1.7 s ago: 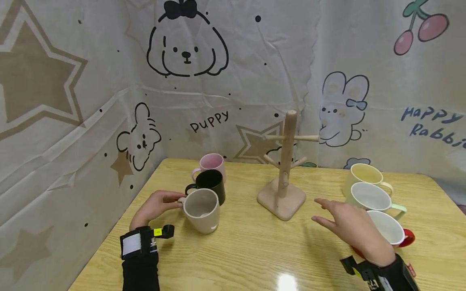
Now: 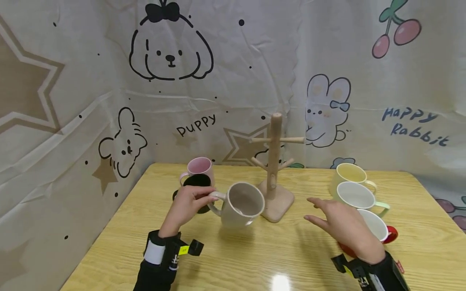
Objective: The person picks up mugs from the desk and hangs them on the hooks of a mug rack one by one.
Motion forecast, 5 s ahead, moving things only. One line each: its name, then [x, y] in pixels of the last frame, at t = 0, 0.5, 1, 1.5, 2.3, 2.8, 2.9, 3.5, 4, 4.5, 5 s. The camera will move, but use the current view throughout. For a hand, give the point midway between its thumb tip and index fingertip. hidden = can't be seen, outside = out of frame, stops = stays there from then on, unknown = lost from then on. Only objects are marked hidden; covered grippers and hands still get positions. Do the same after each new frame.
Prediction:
beige mug: [242, 205] [279, 212] [283, 229] [285, 227] [284, 223] [295, 214] [300, 209] [294, 201] [293, 198] [288, 199] [284, 199]
left hand: [214, 193] [247, 196] [252, 205] [251, 203] [251, 201] [239, 190] [235, 188] [230, 187] [234, 190] [240, 196] [242, 197]
right hand: [299, 206] [303, 204] [304, 196] [310, 182] [276, 207] [286, 198] [290, 194] [289, 189] [289, 187] [285, 192] [281, 197]

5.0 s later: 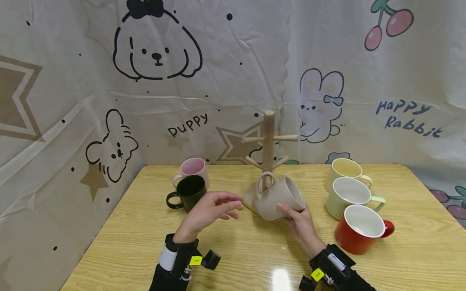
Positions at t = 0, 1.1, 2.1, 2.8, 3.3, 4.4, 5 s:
beige mug: [279, 198] [272, 199] stops
left hand: [236, 199] [238, 201] [204, 184] [208, 198] [212, 202] [214, 204] [215, 204]
right hand: [277, 196] [288, 192] [328, 172] [319, 197] [317, 199] [314, 202] [312, 203]

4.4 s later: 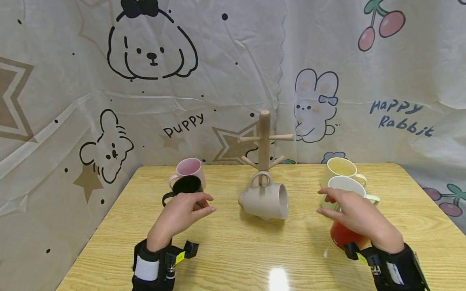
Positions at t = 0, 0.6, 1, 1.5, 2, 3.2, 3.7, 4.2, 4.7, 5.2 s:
beige mug: [266, 200] [266, 200] [266, 200] [266, 200] [266, 200] [266, 200] [256, 199] [244, 188] [240, 180] [239, 181]
right hand: [309, 201] [308, 202] [307, 202] [306, 193] [283, 118] [255, 119] [261, 119] [260, 120] [257, 120] [255, 121]

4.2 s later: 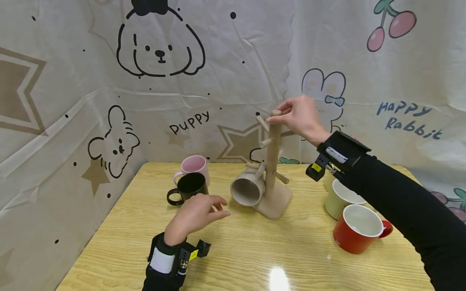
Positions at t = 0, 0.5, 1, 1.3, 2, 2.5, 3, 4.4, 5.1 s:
beige mug: [248, 187] [244, 179] stops
left hand: [224, 207] [223, 207] [223, 207] [223, 207] [226, 207] [226, 208] [227, 206] [174, 193] [176, 190]
right hand: [267, 119] [263, 120] [261, 120] [264, 109] [296, 177] [293, 182] [302, 185] [294, 194] [291, 193]

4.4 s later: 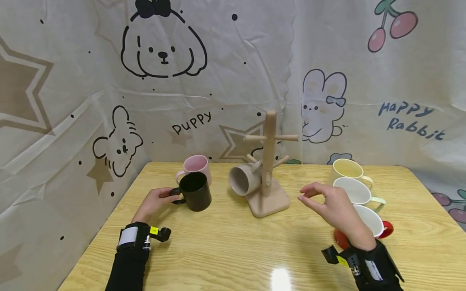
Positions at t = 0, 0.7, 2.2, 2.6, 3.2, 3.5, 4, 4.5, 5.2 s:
black mug: [195, 192] [198, 192] [273, 192] [287, 202] [284, 210] [285, 212] [283, 215] [288, 209] [291, 197]
left hand: [176, 192] [178, 189] [241, 186] [253, 190] [252, 195] [253, 196] [252, 198] [237, 187] [224, 183]
right hand: [294, 194] [291, 192] [295, 192] [298, 190] [302, 176] [284, 188] [272, 198] [280, 193] [286, 185]

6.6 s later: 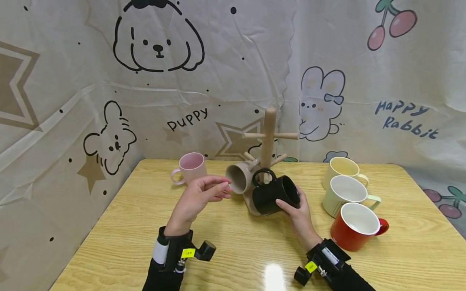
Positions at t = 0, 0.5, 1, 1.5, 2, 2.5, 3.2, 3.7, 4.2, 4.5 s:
left hand: [224, 182] [225, 182] [225, 182] [219, 180] [210, 177] [207, 183] [211, 189] [213, 192] stops
right hand: [279, 189] [282, 187] [283, 188] [315, 167] [353, 164] [339, 175] [327, 183] [320, 186] [314, 190] [312, 191]

